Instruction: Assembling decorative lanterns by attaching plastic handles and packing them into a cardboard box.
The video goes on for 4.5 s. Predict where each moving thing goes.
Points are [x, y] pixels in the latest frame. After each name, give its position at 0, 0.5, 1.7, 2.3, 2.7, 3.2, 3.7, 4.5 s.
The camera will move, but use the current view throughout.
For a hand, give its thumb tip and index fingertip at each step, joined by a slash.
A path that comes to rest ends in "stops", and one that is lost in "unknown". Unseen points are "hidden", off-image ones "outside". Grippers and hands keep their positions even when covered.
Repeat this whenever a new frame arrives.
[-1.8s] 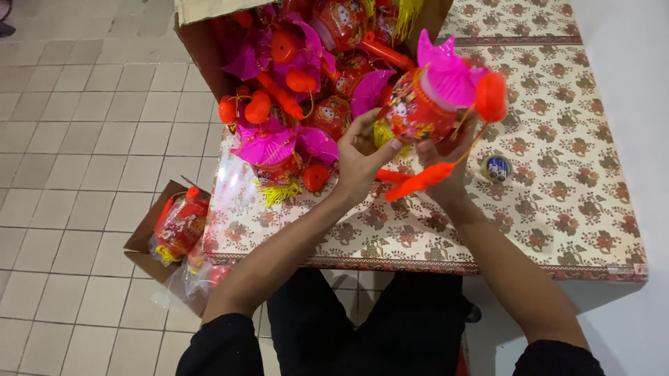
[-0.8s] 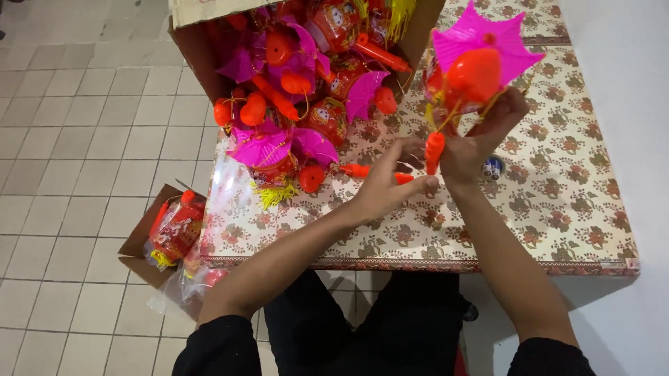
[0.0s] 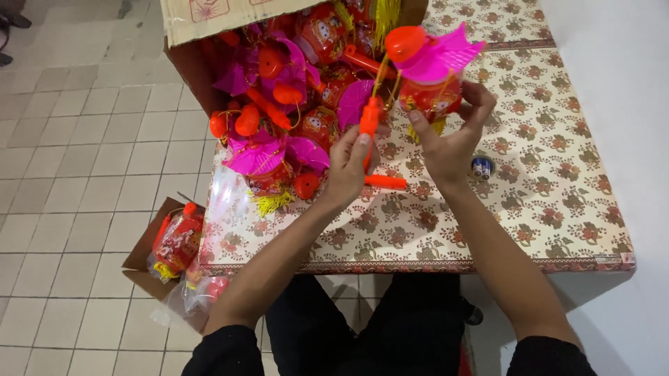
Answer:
red toy lantern with pink roof and orange handle: [431, 86] [429, 95] [576, 72] [580, 63] stops
red toy lantern with pink roof and orange handle: [317, 132] [317, 132] [317, 132] [317, 132] [317, 132] [331, 119] [358, 164] [392, 138]
left hand: [365, 134]/[386, 131] [411, 126]/[384, 99] [548, 99]/[543, 73] [511, 113]/[512, 96] [390, 127]/[382, 123] [316, 168]/[314, 165] [358, 192]/[368, 162] [380, 140]/[385, 124]
right hand: [408, 111]/[466, 83] [412, 123]/[457, 83] [558, 88]/[609, 65] [559, 84]/[584, 67] [391, 155]/[394, 140] [405, 170]/[398, 155] [429, 171]/[422, 165] [453, 102]/[442, 92]

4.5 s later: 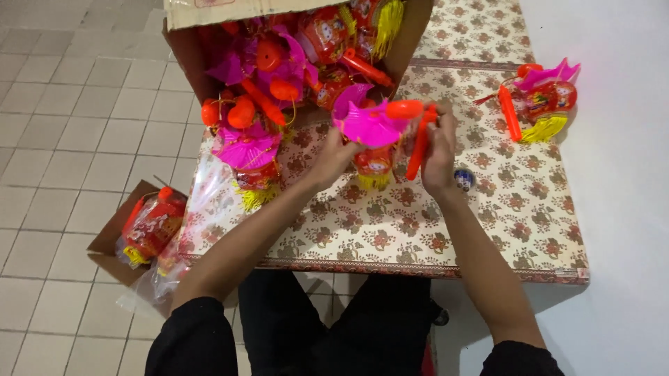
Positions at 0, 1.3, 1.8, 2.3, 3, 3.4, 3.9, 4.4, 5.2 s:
red toy lantern with pink roof and orange handle: [372, 148] [354, 130] [348, 124] [328, 108] [331, 110] [347, 122] [338, 111] [338, 106] [341, 116]
left hand: [361, 149]/[367, 133] [348, 149]/[355, 113] [349, 146]/[346, 108] [322, 119]/[326, 105] [324, 123]/[334, 101] [351, 144]/[345, 110] [340, 122]/[338, 107] [318, 130]/[316, 117] [348, 133]/[345, 121]
right hand: [431, 121]/[422, 110] [392, 143]/[380, 130] [380, 166]/[372, 160] [354, 190]/[348, 197] [366, 157]/[364, 178] [375, 168]/[363, 166] [368, 183]/[359, 182] [352, 192]/[357, 190] [342, 191]/[353, 191]

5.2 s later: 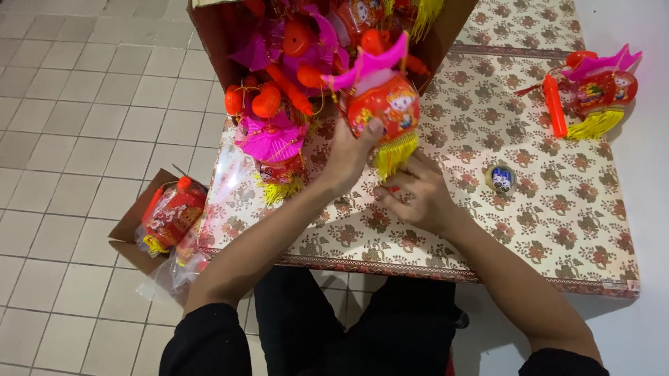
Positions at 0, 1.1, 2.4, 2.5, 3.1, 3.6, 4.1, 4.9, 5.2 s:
red toy lantern with pink roof and orange handle: [380, 104] [397, 123] [377, 90] [378, 91] [386, 106] [388, 114] [404, 135] [388, 131] [393, 151]
left hand: [385, 124]/[378, 110] [400, 145]/[385, 100] [355, 88]/[380, 86] [357, 89]/[388, 92] [384, 115]/[381, 97] [390, 138]/[375, 84] [388, 167]/[384, 103] [378, 157]/[380, 100] [364, 168]/[375, 113]
right hand: [371, 187]/[383, 187] [408, 162]/[424, 170] [417, 154]/[418, 160] [422, 158]/[420, 157] [396, 164]/[409, 174] [414, 165]/[416, 168] [444, 141]/[440, 126] [412, 164]/[412, 172] [450, 150]/[442, 144]

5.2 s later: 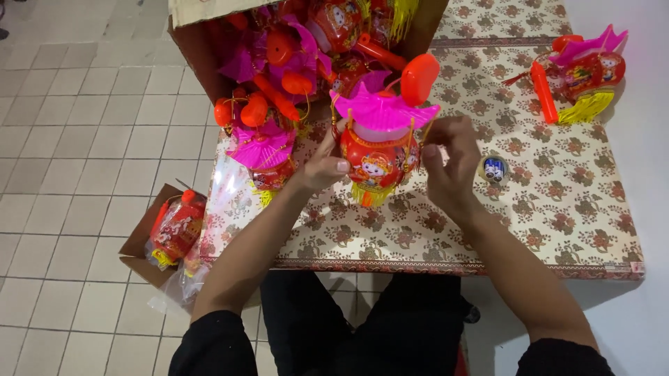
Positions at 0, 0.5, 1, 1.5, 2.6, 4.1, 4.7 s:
red toy lantern with pink roof and orange handle: [378, 149] [363, 140] [381, 132] [391, 132] [371, 115] [368, 109] [366, 107]
left hand: [351, 168]/[359, 114] [341, 161]/[350, 102] [388, 177]/[376, 107] [396, 154]/[375, 107] [391, 146]/[354, 91] [392, 134]/[350, 88] [384, 131]/[343, 84]
right hand: [433, 144]/[426, 139] [399, 168]/[400, 175] [424, 167]/[431, 153] [416, 158]/[412, 155] [393, 158]/[389, 162] [415, 162]/[401, 160] [383, 169]/[380, 176]

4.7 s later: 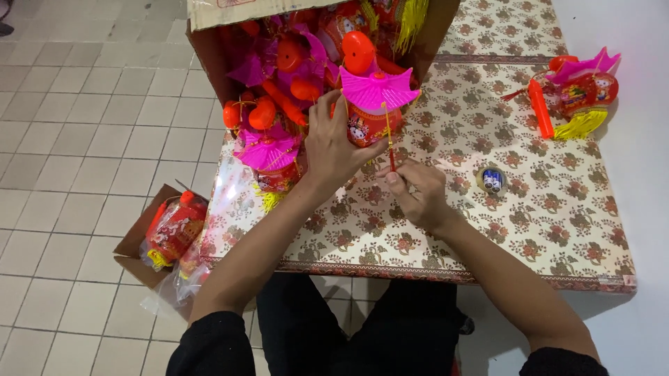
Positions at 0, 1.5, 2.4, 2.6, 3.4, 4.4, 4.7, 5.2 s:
red toy lantern with pink roof and orange handle: [372, 115] [436, 125] [446, 143] [453, 141] [461, 152] [415, 150] [398, 132] [387, 125]
left hand: [389, 139]/[351, 92] [390, 141]/[389, 135] [399, 144]/[391, 124] [398, 145]/[396, 141] [401, 155]/[400, 136] [398, 171]/[392, 127] [378, 155]/[372, 128] [369, 143]/[373, 115]
right hand: [387, 175]/[383, 183] [459, 156]/[456, 113] [471, 166]/[444, 134] [485, 168]/[448, 136] [500, 158]/[445, 145] [453, 136]/[414, 139] [438, 133]/[386, 135] [400, 157]/[387, 169]

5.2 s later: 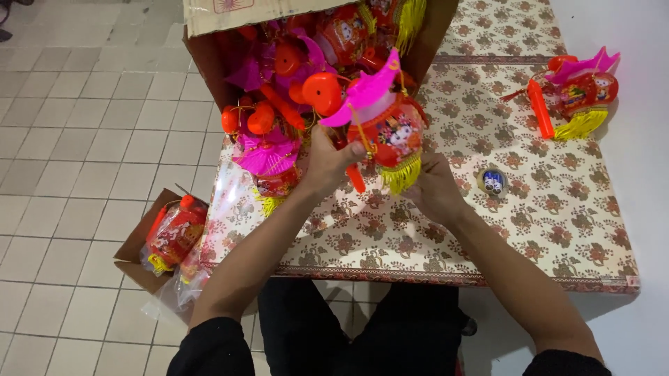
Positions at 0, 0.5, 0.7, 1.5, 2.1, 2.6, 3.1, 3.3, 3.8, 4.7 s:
red toy lantern with pink roof and orange handle: [387, 127] [371, 112] [380, 121] [378, 118] [396, 126] [399, 122] [375, 106] [363, 99] [369, 103] [392, 126]
left hand: [369, 146]/[372, 117] [342, 134]/[347, 115] [364, 139]/[365, 108] [373, 143]/[359, 109] [355, 151]/[377, 112] [372, 146]/[371, 103] [384, 129]/[359, 89] [371, 124]/[340, 89] [378, 128]/[350, 86] [389, 139]/[381, 99]
right hand: [400, 159]/[387, 171] [394, 162]/[385, 175] [370, 173]/[362, 155] [384, 181]/[366, 170] [396, 178]/[371, 167] [406, 176]/[376, 171] [418, 164]/[421, 145] [434, 156]/[422, 136] [453, 154]/[423, 138] [465, 131]/[437, 122]

